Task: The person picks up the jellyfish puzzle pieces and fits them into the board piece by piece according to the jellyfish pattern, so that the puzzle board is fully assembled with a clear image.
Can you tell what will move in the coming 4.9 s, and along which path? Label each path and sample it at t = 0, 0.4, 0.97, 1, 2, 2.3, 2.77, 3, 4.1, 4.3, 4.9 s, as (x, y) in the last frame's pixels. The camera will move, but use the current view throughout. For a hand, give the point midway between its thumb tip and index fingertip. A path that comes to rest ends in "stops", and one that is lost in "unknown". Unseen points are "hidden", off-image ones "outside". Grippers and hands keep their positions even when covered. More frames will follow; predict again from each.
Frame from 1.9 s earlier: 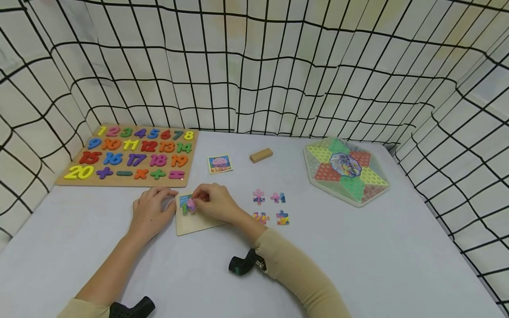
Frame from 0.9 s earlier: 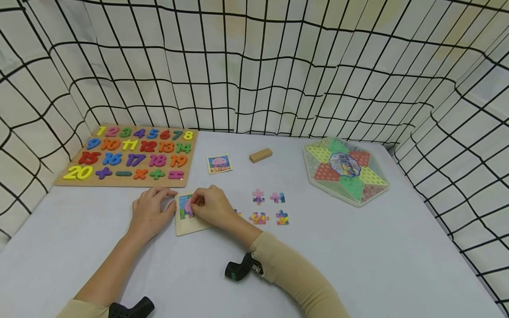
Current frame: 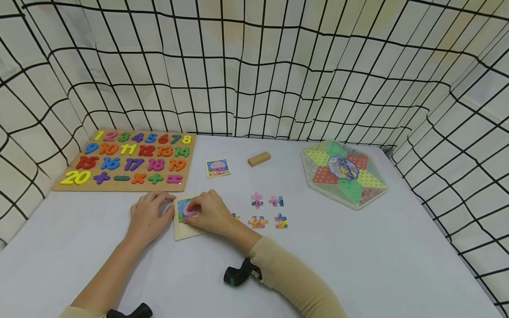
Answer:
right hand: (177, 216) (178, 213) (193, 203) (194, 202) (231, 196) (242, 197) (248, 198) (248, 199) (248, 198) (250, 195) (244, 190)

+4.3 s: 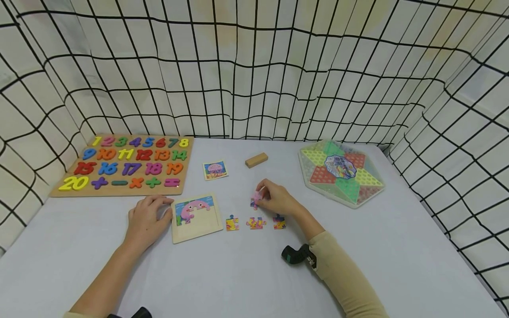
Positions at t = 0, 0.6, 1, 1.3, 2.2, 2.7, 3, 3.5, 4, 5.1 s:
pink and purple jigsaw piece: (256, 200) (252, 198) (245, 199) (236, 200) (213, 211) (200, 212) (196, 213) stops
right hand: (247, 196) (241, 192) (234, 192) (225, 193) (202, 201) (190, 203) (187, 203) (187, 205) (186, 207) (198, 203)

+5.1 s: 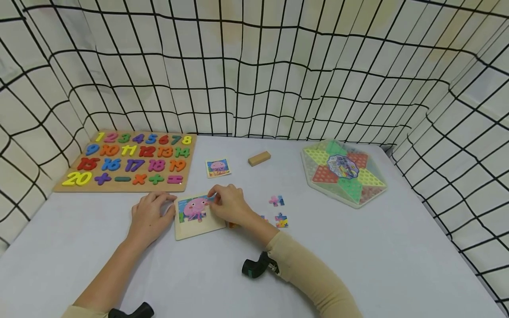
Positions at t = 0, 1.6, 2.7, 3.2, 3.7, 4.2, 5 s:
pink and blue jigsaw piece: (277, 201) hidden (276, 200) (266, 199) (248, 198) (229, 204) (211, 206)
right hand: (201, 200) (261, 196) (264, 199) (253, 196) (236, 195) (218, 199) (201, 203)

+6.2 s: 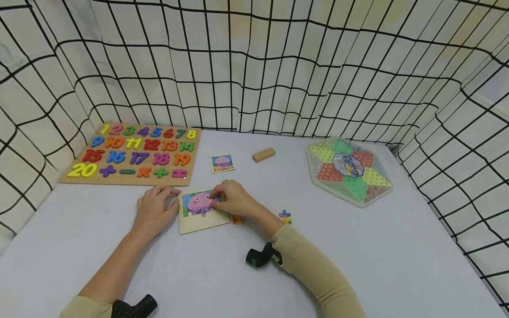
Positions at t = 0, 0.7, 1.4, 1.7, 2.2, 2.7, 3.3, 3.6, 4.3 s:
yellow jigsaw corner piece with blue tab: (238, 219) (238, 219) (238, 219) (238, 219) (238, 219) (238, 218) (235, 224) (230, 224) (210, 216)
right hand: (201, 201) (202, 203) (216, 204) (223, 206) (229, 211) (229, 216) (225, 219) (223, 217) (204, 209)

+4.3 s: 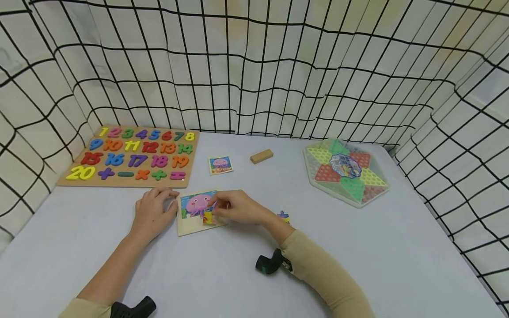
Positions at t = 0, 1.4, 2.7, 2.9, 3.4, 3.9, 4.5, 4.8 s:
yellow jigsaw corner piece with blue tab: (208, 217) (187, 223) stops
right hand: (203, 210) (179, 214) (182, 218) (183, 218) (202, 213) (225, 207) (243, 211) (248, 214)

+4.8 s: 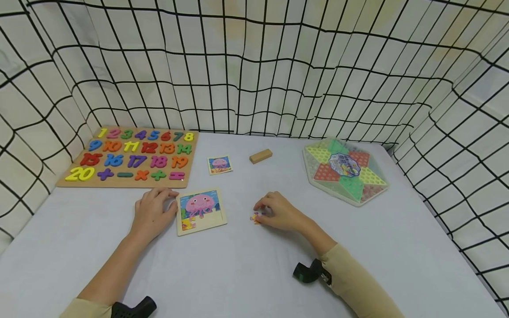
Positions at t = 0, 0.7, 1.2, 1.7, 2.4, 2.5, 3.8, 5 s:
orange and pink jigsaw piece: (258, 218) (259, 218) (259, 217) (254, 212) (234, 208) (231, 208) (197, 219) (197, 221)
right hand: (247, 214) (249, 219) (248, 215) (243, 207) (221, 204) (218, 205) (187, 216) (187, 218)

